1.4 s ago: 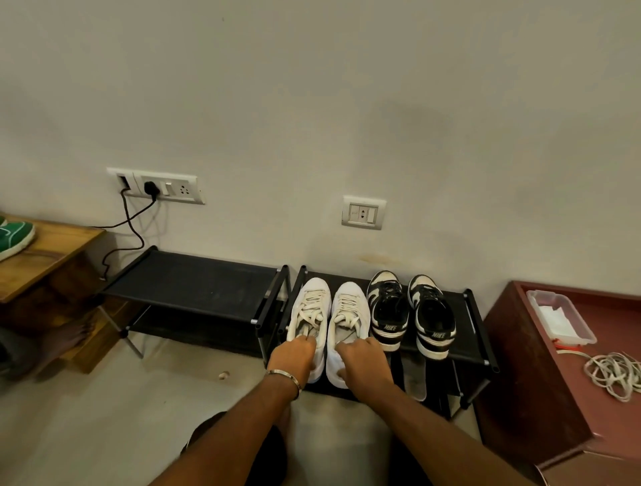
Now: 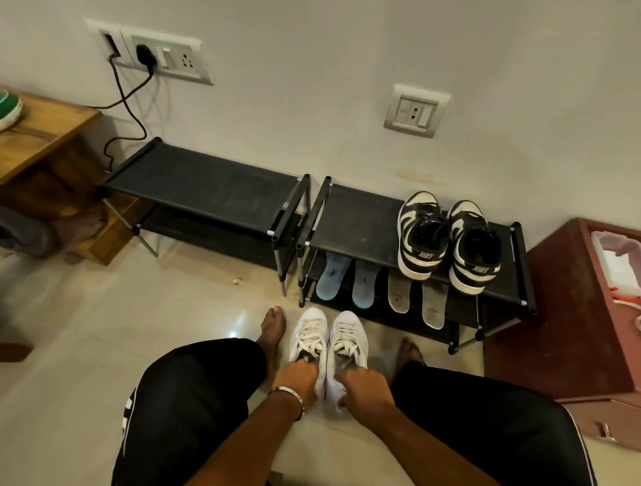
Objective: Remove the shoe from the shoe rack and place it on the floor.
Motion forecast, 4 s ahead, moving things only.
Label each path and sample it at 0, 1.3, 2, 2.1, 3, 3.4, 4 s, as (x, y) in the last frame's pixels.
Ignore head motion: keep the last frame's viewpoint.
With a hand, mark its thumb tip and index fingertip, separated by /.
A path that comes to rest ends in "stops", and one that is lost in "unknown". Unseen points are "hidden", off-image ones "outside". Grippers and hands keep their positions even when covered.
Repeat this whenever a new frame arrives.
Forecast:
white sneaker: (309, 349) (317, 332) (319, 322) (321, 316) hidden hidden (326, 320)
white sneaker: (347, 351) (346, 341) (347, 329) (349, 321) (346, 343) stops
black and white sneaker: (422, 234) (422, 234) (422, 234) (422, 234) (423, 227) (419, 230) (421, 249)
black and white sneaker: (473, 246) (473, 246) (473, 246) (473, 246) (471, 239) (465, 243) (463, 262)
left hand: (309, 384)/(308, 372) (306, 359)/(315, 349) (330, 346)/(331, 333) (338, 337)/(340, 320) (434, 266)/(437, 249) (425, 259)/(428, 250) (427, 280)/(435, 274)
right hand: (341, 397)/(338, 377) (341, 364)/(332, 347) (344, 353)/(338, 337) (346, 345)/(343, 329) (463, 278)/(465, 258) (465, 276)/(467, 260) (470, 296)/(467, 289)

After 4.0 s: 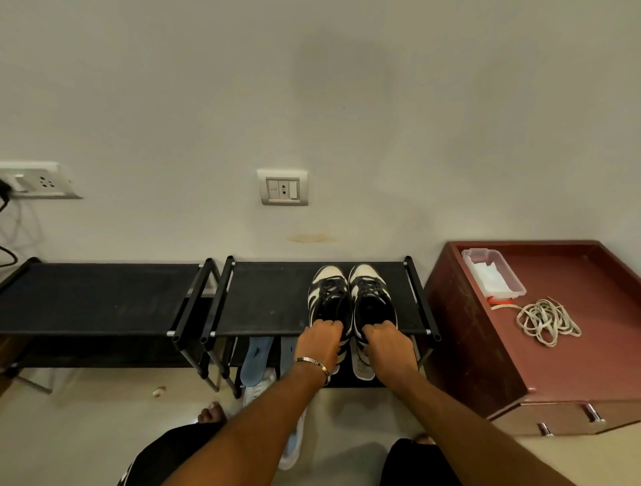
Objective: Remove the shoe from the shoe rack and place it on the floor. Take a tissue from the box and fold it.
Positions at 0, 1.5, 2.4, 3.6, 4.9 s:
black and white sneaker: (329, 306) (313, 453) (323, 407) (323, 426) (325, 400)
black and white sneaker: (372, 306) (361, 448) (359, 407) (356, 417) (357, 411)
left hand: (329, 341)/(337, 333) outside (319, 432)/(326, 424) (228, 399)/(214, 414) (445, 303)/(444, 289)
right hand: (371, 346)/(367, 340) outside (355, 430)/(350, 425) (341, 452)/(339, 445) (475, 313)/(472, 309)

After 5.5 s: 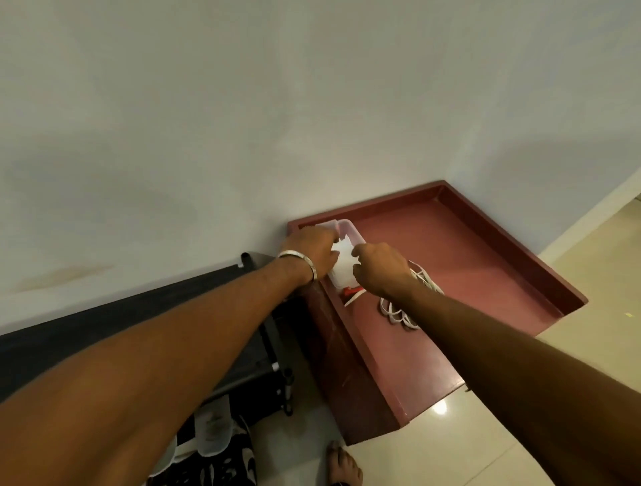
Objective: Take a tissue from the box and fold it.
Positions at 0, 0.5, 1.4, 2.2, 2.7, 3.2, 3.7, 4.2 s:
white tissue: (344, 261) (336, 255) (337, 252) (317, 216) (175, 335) (26, 432) (58, 412) (59, 407)
left hand: (337, 248)/(340, 235) (328, 245)/(331, 240) (322, 236)/(323, 227) (314, 232)/(316, 228) (162, 335)/(174, 325) (10, 432)/(30, 433) (37, 413)/(55, 409) (51, 408)/(55, 391)
right hand: (358, 263)/(357, 255) (356, 259)/(355, 266) (353, 246)/(348, 252) (331, 254)/(319, 238) (190, 334)/(186, 334) (61, 399)/(50, 406) (82, 393)/(82, 395) (84, 394)/(76, 387)

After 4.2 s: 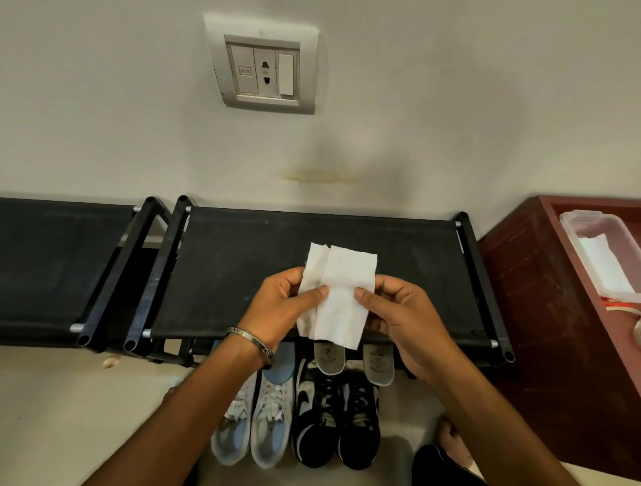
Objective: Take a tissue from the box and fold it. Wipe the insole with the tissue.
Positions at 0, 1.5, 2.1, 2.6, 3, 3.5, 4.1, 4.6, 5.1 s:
white tissue: (338, 295) (338, 297) (338, 289) (338, 294) (339, 286) (336, 285) (346, 332) (265, 391) (261, 376)
left hand: (324, 292)/(330, 279) (327, 291)/(330, 279) (323, 289)/(327, 280) (332, 292)/(337, 289) (330, 301)/(329, 282) (322, 290)/(322, 284) (258, 327)/(263, 350) (209, 379)/(189, 383) (220, 373)/(220, 360)
right hand: (357, 293)/(349, 283) (349, 286)/(351, 263) (343, 289)/(337, 274) (356, 298)/(338, 289) (337, 288)/(339, 274) (338, 286)/(339, 276) (340, 328)/(339, 321) (264, 384)/(257, 377) (259, 370)/(253, 363)

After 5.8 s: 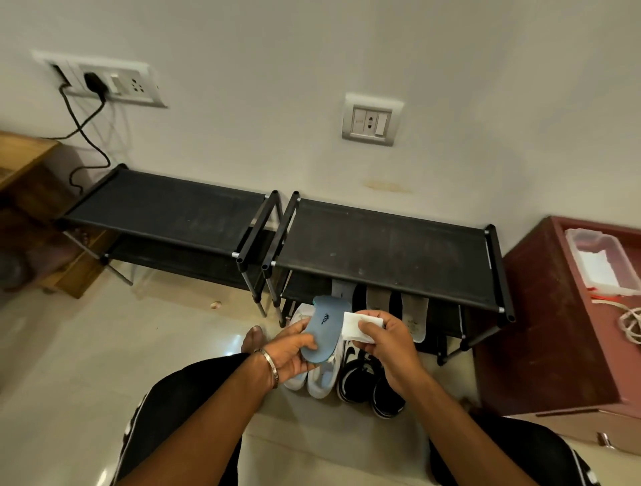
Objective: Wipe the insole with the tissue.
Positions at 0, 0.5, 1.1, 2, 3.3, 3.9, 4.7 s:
white tissue: (362, 327) (377, 313) (386, 267) (379, 246) (365, 248) (362, 251) (362, 255)
blue insole: (324, 328) (350, 322) (341, 290) (348, 284) (347, 281) (344, 281) (340, 283)
left hand: (316, 346)/(327, 323) (342, 334)/(353, 316) (332, 238)/(365, 251) (354, 241)/(378, 253) (369, 241)/(384, 254) (359, 237)/(381, 251) (345, 236)/(367, 246)
right hand: (361, 325)/(355, 318) (373, 309)/(368, 303) (397, 267)/(391, 256) (383, 253)/(372, 244) (382, 253)/(371, 242) (376, 257)/(373, 247) (381, 264)/(371, 252)

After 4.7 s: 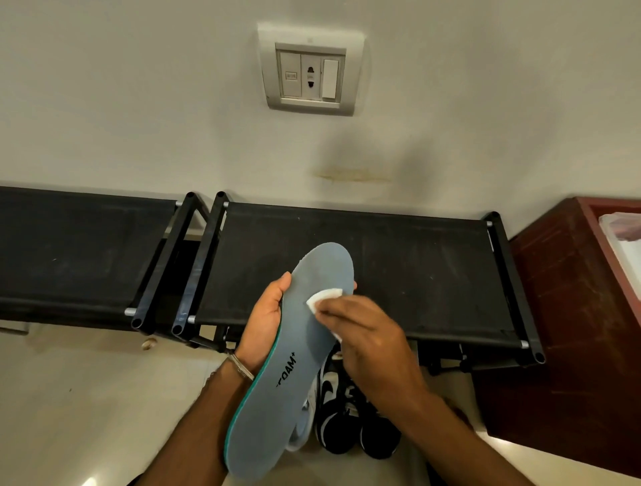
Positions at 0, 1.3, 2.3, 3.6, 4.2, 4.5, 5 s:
white tissue: (324, 303) (306, 313) (359, 273) (305, 320) (346, 281) (350, 278) (319, 298)
blue insole: (292, 358) (298, 364) (304, 372) (295, 353) (313, 330) (317, 333) (309, 333)
left hand: (293, 275)/(330, 283) (305, 278)/(345, 290) (316, 287)/(353, 299) (286, 274)/(328, 282) (310, 282)/(347, 290) (312, 284)/(350, 293) (313, 284)/(349, 297)
right hand: (353, 314)/(336, 296) (310, 338)/(289, 316) (361, 291)/(352, 269) (324, 328)/(306, 305) (351, 308)/(337, 281) (353, 306)/(343, 274) (342, 309)/(326, 283)

